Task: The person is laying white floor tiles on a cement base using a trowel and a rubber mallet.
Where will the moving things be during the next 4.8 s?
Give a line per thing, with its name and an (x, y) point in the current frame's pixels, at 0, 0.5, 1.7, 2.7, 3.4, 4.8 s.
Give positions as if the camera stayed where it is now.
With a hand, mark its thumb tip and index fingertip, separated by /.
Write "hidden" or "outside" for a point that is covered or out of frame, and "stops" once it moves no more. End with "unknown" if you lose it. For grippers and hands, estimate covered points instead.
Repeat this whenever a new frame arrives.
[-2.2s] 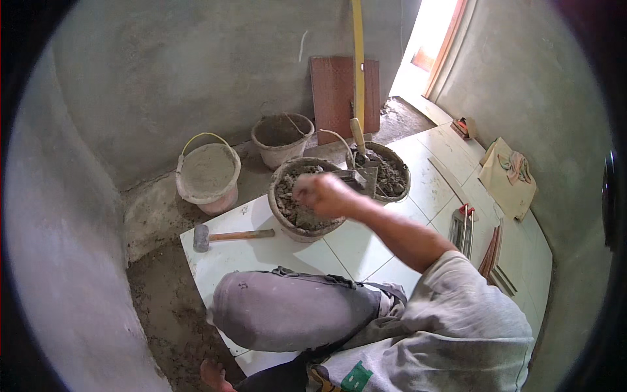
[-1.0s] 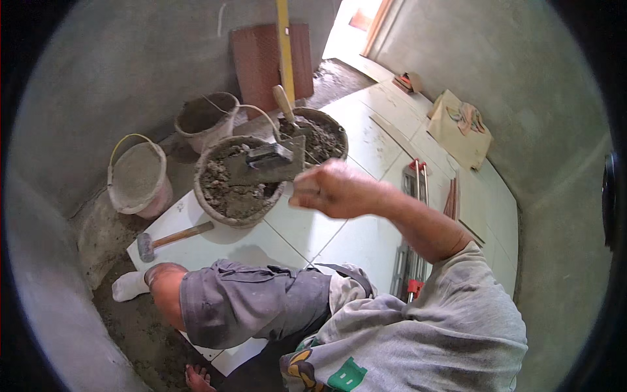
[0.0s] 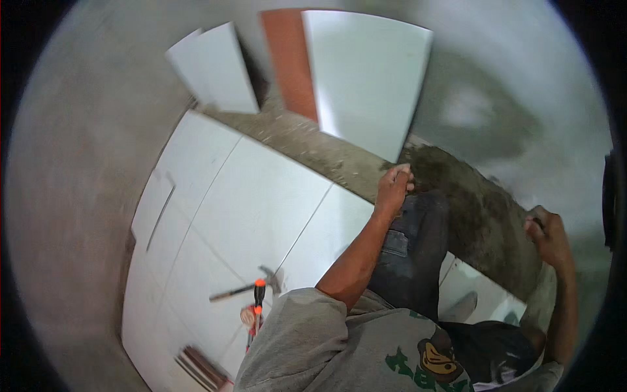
left hand: (407, 169)/(409, 168) (249, 252)/(249, 248) (329, 226)/(328, 221) (451, 205)/(446, 202) (511, 269)/(501, 272) (473, 261)/(465, 262)
right hand: (531, 226)/(536, 229) (498, 202)/(501, 196) (523, 196)/(525, 199) (546, 197)/(549, 200) (563, 317)/(564, 311) outside

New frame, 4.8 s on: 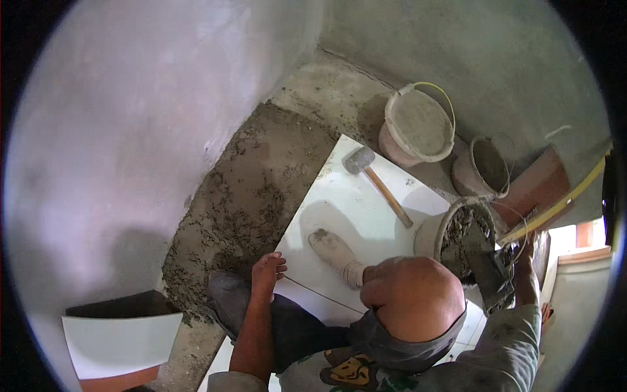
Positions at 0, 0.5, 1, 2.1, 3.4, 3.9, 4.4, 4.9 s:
wooden-handled mortar trowel: hidden hidden (531, 286) (573, 237) (247, 117) (246, 120) (235, 137) (230, 148)
left hand: (278, 253)/(282, 254) (281, 255)/(284, 255) (274, 251)/(277, 251) (285, 251)/(289, 250) (267, 238)/(265, 239) (273, 240)/(273, 245) (283, 253)/(277, 253) (282, 257)/(277, 253)
right hand: (480, 203)/(479, 192) (532, 246)/(535, 240) (522, 308)/(521, 310) (542, 233)/(535, 228) (242, 141)/(249, 141) (239, 152)/(244, 153) (232, 166)/(237, 167) (226, 175)/(230, 178)

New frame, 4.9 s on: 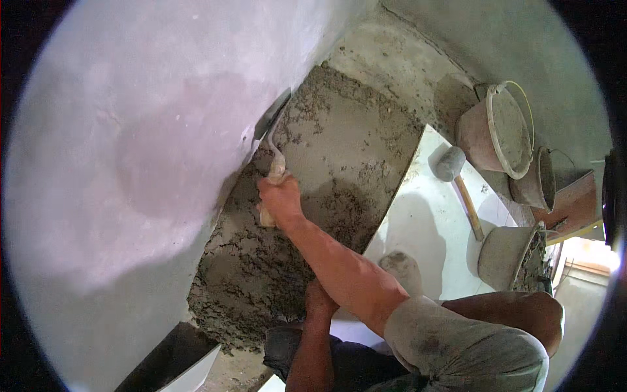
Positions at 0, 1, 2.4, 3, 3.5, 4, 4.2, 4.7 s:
wooden-handled mortar trowel: (271, 137) (249, 172) (327, 77) (288, 179) (244, 194) (245, 205) (236, 235) (229, 260)
right hand: (263, 176)/(268, 179) (240, 218)/(247, 213) (323, 96)/(322, 100) (278, 215)/(283, 216) (241, 226)/(248, 228) (240, 238)/(246, 236) (234, 273)/(242, 271) (236, 296)/(242, 291)

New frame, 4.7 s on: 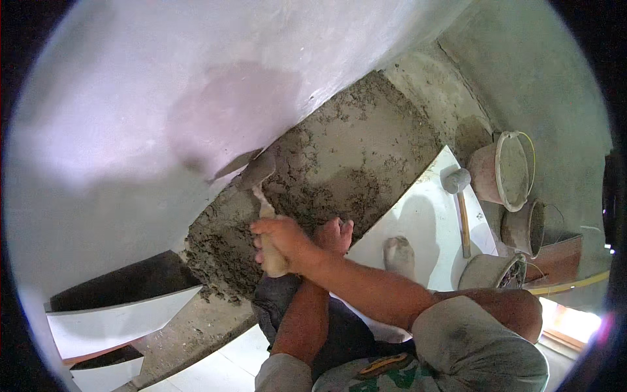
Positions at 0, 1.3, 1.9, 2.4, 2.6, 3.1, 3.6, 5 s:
wooden-handled mortar trowel: (260, 192) (228, 214) (280, 227) (254, 182) (250, 176) (257, 173) (261, 166) (408, 192)
cigarette: hidden hidden hidden (349, 222) (347, 223) (346, 227) (341, 227) (303, 211)
left hand: (352, 221)/(338, 229) (362, 218)/(347, 226) (357, 212)/(347, 208) (359, 218)/(348, 225) (358, 218)/(346, 226) (358, 222)/(345, 229) (353, 219)/(342, 229) (316, 206)/(311, 209)
right hand: (255, 226)/(258, 226) (221, 244)/(226, 244) (296, 241)/(304, 228) (307, 180)/(291, 162) (301, 165)/(288, 153) (302, 171)/(290, 157) (309, 167)/(299, 154) (447, 202)/(443, 193)

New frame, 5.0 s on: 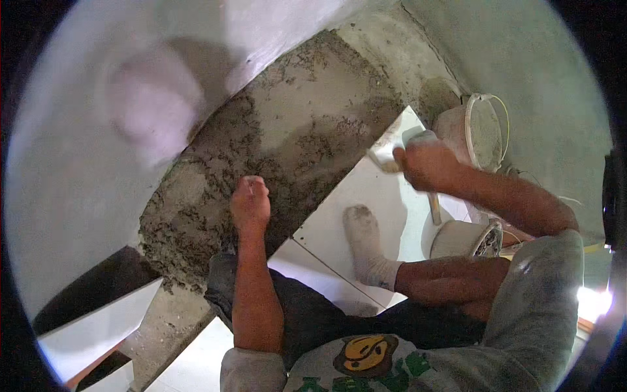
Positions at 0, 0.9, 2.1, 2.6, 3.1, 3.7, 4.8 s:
wooden-handled mortar trowel: (364, 157) (386, 164) (442, 104) (478, 160) (493, 289) (477, 318) (475, 290)
cigarette: (251, 186) (256, 184) (272, 183) hidden hidden hidden hidden
left hand: (263, 180)/(260, 183) (263, 173)/(261, 175) (283, 179)/(277, 182) (301, 190)/(294, 190) (304, 203)/(298, 200) (280, 203)/(277, 196) (296, 209)/(287, 205)
right hand: (411, 167)/(406, 156) (423, 185)/(423, 178) (470, 131)/(471, 128) (491, 197)/(495, 184) (476, 324)/(478, 323) (463, 346)/(461, 347) (464, 305)/(459, 312)

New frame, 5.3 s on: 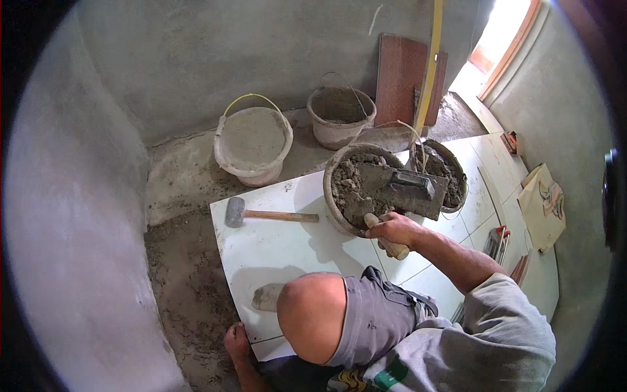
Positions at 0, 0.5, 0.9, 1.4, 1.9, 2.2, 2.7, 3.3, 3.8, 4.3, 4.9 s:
wooden-handled mortar trowel: (370, 218) (372, 216) (372, 208) (249, 246) (202, 286) (212, 318) (192, 294) (188, 302) (210, 339) (168, 263) (230, 328)
left hand: (240, 327)/(240, 327) (237, 332)/(240, 333) (236, 335)/(236, 334) (237, 342)/(237, 339) (237, 375)/(241, 376) (238, 366)/(240, 368) (237, 363)/(236, 364) (236, 370)/(238, 371) (243, 365)/(247, 364) (248, 363)/(253, 362) (234, 367)/(237, 367)
right hand: (367, 235)/(375, 240) (377, 232)/(377, 238) (389, 230)/(389, 235) (282, 265)/(284, 258) (234, 302)/(230, 286) (236, 311)/(235, 297) (210, 291)/(215, 276) (204, 300)/(207, 284) (224, 338)/(236, 329) (178, 264)/(190, 251) (244, 323)/(252, 306)

